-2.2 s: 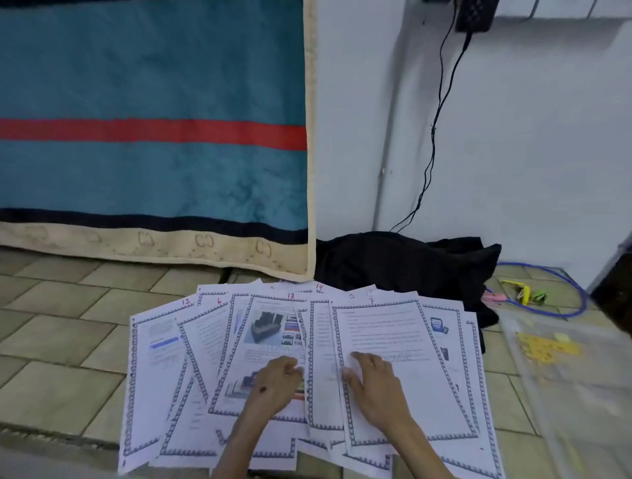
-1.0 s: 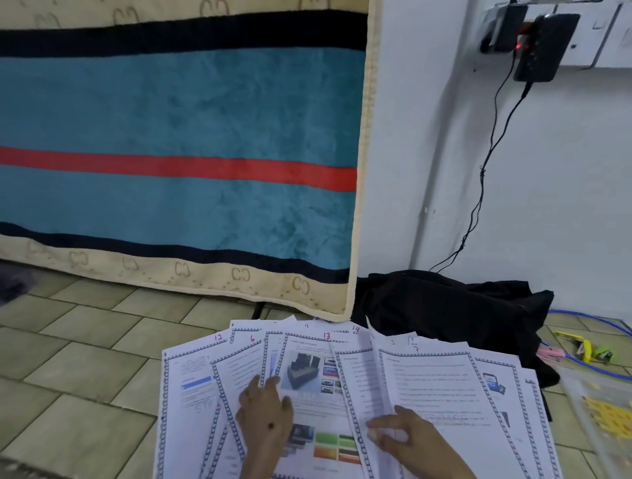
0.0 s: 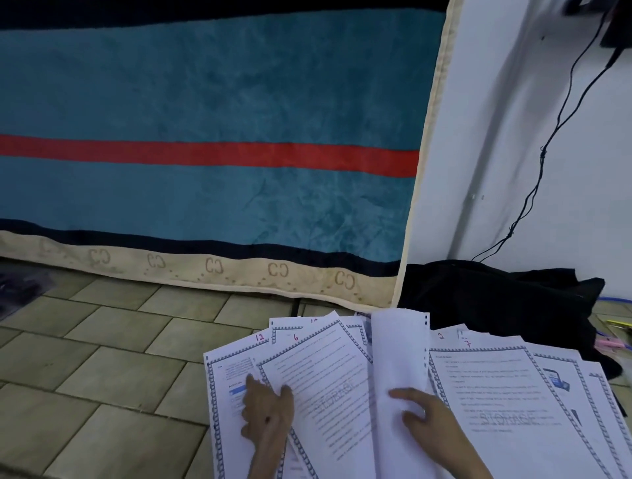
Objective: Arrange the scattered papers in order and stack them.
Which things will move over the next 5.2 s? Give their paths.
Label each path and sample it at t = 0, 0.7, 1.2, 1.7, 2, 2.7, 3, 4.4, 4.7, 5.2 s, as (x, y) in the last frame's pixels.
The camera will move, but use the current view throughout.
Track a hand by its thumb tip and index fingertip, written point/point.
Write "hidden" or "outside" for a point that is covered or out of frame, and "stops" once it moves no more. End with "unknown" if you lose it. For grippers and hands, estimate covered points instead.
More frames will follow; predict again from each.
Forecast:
text sheet numbered 2: hidden hidden hidden hidden hidden hidden hidden (425, 412) (424, 390) (428, 417)
text sheet numbered 3: hidden (348, 389) (332, 414) (330, 420) hidden hidden hidden hidden hidden hidden
text sheet numbered 6: (326, 400) (371, 379) (397, 394) (401, 396) hidden hidden hidden (292, 387) (292, 364) (274, 350)
text sheet numbered 7: (504, 415) (504, 415) (504, 415) (504, 415) (504, 415) (504, 415) (504, 415) (504, 415) (537, 432) (535, 439)
sheet numbered 10: hidden hidden (311, 331) (290, 344) (382, 388) (415, 395) (418, 392) (260, 400) (263, 383) (263, 383)
blue table sheet numbered 12: (234, 405) (234, 405) (234, 405) (234, 405) (234, 405) (235, 417) (264, 380) stops
colourful picture sheet numbered 13: (400, 390) (404, 373) hidden hidden hidden hidden hidden (361, 407) stops
left hand: (284, 387)/(251, 382) (326, 361)/(319, 365) (287, 376)/(287, 380) (297, 382)/(273, 378) (376, 371)/(390, 380) (307, 387)/(290, 356) (339, 369)/(335, 375) (260, 369)/(258, 365) (336, 389)/(304, 384) (315, 385)/(278, 356)
right hand: (409, 415)/(381, 395) (381, 410)/(382, 417) (426, 399)/(427, 389) (442, 412)/(415, 393) (388, 392)/(403, 353) (441, 415)/(425, 391) (445, 415)/(430, 390) (324, 421)/(327, 398) (416, 402)/(434, 389) (509, 407)/(521, 394)

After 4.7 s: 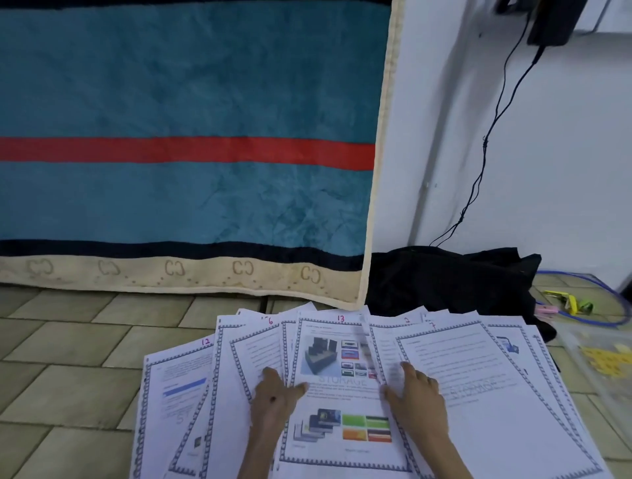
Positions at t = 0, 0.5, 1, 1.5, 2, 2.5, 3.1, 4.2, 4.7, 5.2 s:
text sheet numbered 1: hidden hidden hidden hidden hidden hidden hidden (416, 398) (409, 391) (441, 276)
text sheet numbered 2: (390, 370) (395, 396) (405, 377) (417, 361) (422, 387) (491, 370) (455, 383) stops
text sheet numbered 6: (262, 360) (242, 349) (243, 356) stops
text sheet numbered 7: (484, 395) (486, 401) (551, 410) (584, 401) (591, 384) (585, 377) outside stops
memory card picture sheet numbered 8: (515, 354) (515, 354) (460, 392) (501, 385) (496, 384) (509, 373) (527, 358) stops
text sheet numbered 11: hidden hidden hidden hidden hidden (449, 355) (453, 408) (505, 369) (473, 369) (423, 381)
left hand: (307, 380)/(276, 378) (286, 378)/(247, 354) (404, 381)/(395, 365) (448, 372)/(435, 372) (402, 375)/(396, 375) (487, 371)/(491, 374) (426, 336)/(418, 347) (421, 346)/(402, 312) (393, 315)/(397, 310) (442, 222)/(449, 217)
right hand: (383, 383)/(399, 369) (464, 377)/(475, 364) (575, 409)/(575, 411) (568, 410)/(567, 402) (575, 398)/(575, 389) (568, 393)/(575, 386) (514, 387)/(514, 355) (507, 388)/(513, 364) (477, 410)/(478, 392) (489, 424)/(443, 396)

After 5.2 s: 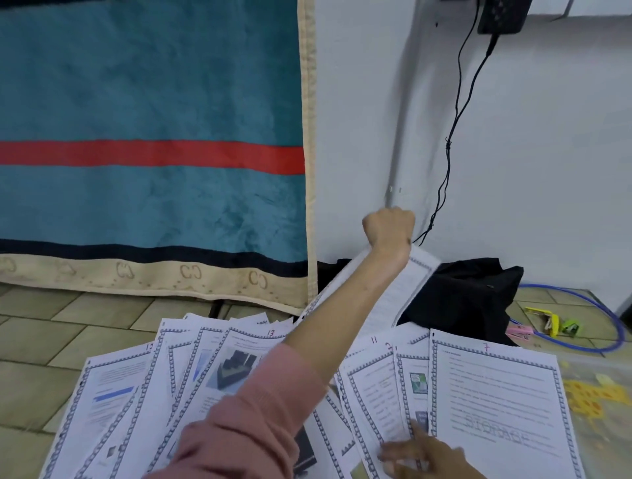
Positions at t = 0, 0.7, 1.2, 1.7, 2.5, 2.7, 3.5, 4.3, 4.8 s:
text sheet numbered 1: (380, 291) (366, 335) (441, 410) (406, 414) (374, 422) (376, 421) (346, 416) (234, 377) (366, 386)
text sheet numbered 2: (380, 400) (367, 404) (358, 406) (327, 402) (280, 395) (246, 375) (244, 430) hidden hidden
colourful picture sheet numbered 13: (232, 380) (232, 380) (232, 380) (232, 380) (232, 380) hidden hidden hidden (228, 420)
left hand: (381, 232)/(394, 226) (309, 227)/(315, 219) (346, 386)/(340, 379) (315, 358)/(309, 355) (238, 342)/(243, 356) (212, 305)/(218, 313) (227, 371)/(233, 380) (184, 342)/(189, 340) (180, 399)/(167, 393)
right hand: (398, 464)/(380, 421) (404, 324)/(405, 301) (467, 404)/(464, 400) (433, 398)/(427, 393) (401, 406)/(400, 397) (405, 399)/(399, 396) (377, 396)/(370, 393) (267, 373)/(267, 364) (385, 387)/(397, 385)

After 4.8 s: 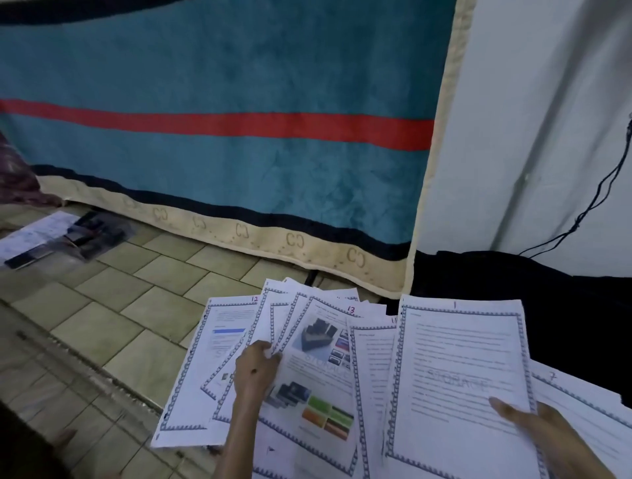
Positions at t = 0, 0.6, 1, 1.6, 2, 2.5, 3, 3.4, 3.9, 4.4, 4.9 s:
text sheet numbered 1: (462, 390) (468, 383) (469, 386) (469, 386) (469, 386) (468, 383) (468, 382) (469, 382) (471, 383) (468, 384) (516, 375)
text sheet numbered 3: hidden hidden hidden hidden hidden hidden hidden (295, 396) (295, 396) (269, 356) (306, 321)
text sheet numbered 6: hidden hidden hidden hidden hidden (318, 335) (316, 333) (340, 348) (372, 366) (334, 368) (334, 368)
colourful picture sheet numbered 13: (316, 380) (328, 382) (314, 362) (363, 314) (321, 368) (352, 346) (358, 328) (354, 331) (346, 336) (331, 345) (331, 345)
left hand: (279, 350)/(267, 342) (307, 361)/(293, 349) (271, 339)/(270, 341) (349, 352)/(349, 358) (286, 352)/(286, 351) (351, 405)/(354, 377) (326, 341)/(314, 328) (346, 323)/(331, 334) (350, 352)/(355, 337) (260, 317)/(257, 314) (253, 263)/(268, 260)
right hand: (489, 399)/(500, 400) (492, 393)/(497, 396) (489, 392)/(494, 391) (488, 390)/(492, 390) (495, 393)/(502, 388) (497, 389)/(505, 391) (492, 392)/(500, 401) (487, 388)/(498, 397) (492, 395)/(501, 400) (491, 394)/(497, 402) (522, 392)/(522, 394)

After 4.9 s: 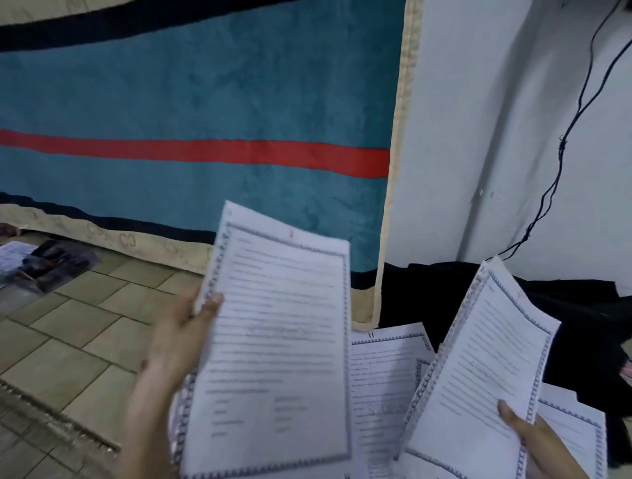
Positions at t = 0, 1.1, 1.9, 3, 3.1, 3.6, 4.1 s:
text sheet numbered 1: (486, 380) (405, 383) (474, 412) (471, 420) (471, 419) (510, 408) (468, 424)
text sheet numbered 3: (276, 346) (340, 340) hidden hidden hidden hidden hidden
hard drive diagram sheet numbered 4: hidden hidden hidden (258, 370) (243, 352) (288, 401) (380, 410)
colourful picture sheet numbered 13: (298, 370) (298, 370) (292, 380) (338, 448) (338, 448) hidden hidden
left hand: (223, 290)/(239, 285) (350, 384)/(355, 353) (258, 372)/(249, 367) (215, 354)/(217, 353) (197, 337)/(202, 329) (244, 387)/(256, 374) (398, 412)/(396, 419)
right hand: (491, 397)/(493, 399) (426, 403)/(426, 387) (502, 442)/(501, 414) (495, 431)/(500, 420) (495, 433)/(500, 417) (510, 419)/(515, 424) (489, 437)/(487, 407)

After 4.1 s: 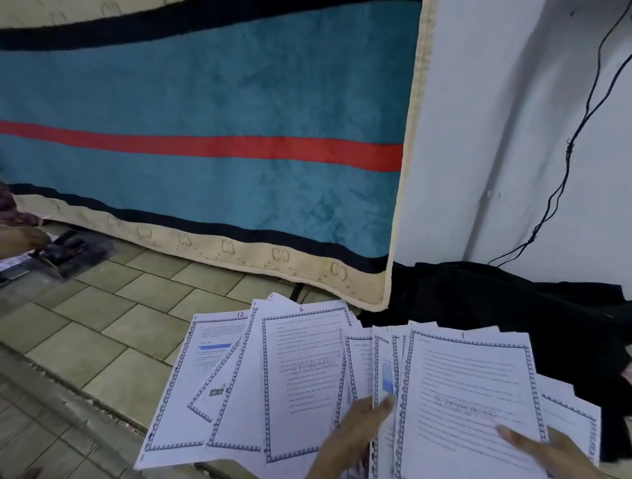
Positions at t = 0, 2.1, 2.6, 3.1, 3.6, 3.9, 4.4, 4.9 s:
text sheet numbered 1: (469, 413) (618, 472) (579, 470) (518, 438) (522, 446) outside outside (626, 473)
hard drive diagram sheet numbered 4: (385, 395) (507, 398) (457, 409) (412, 389) (417, 376) hidden hidden hidden
text sheet numbered 7: hidden (418, 418) (408, 411) (395, 410) (380, 410) (428, 419) (350, 395) (361, 397)
memory card picture sheet numbered 8: hidden (358, 360) (359, 360) (361, 367) (361, 367) (362, 358) (431, 427) (444, 435)
left hand: (403, 399)/(400, 406) (363, 401)/(329, 352) (373, 391)/(351, 367) (430, 387)/(424, 378) (454, 395)/(448, 378) (419, 404)/(372, 351) (324, 379)/(300, 353) (367, 356)/(350, 328)
right hand: (489, 423)/(489, 399) outside outside/(610, 477) (560, 468)/(547, 457) (550, 457)/(540, 438) outside outside unknown

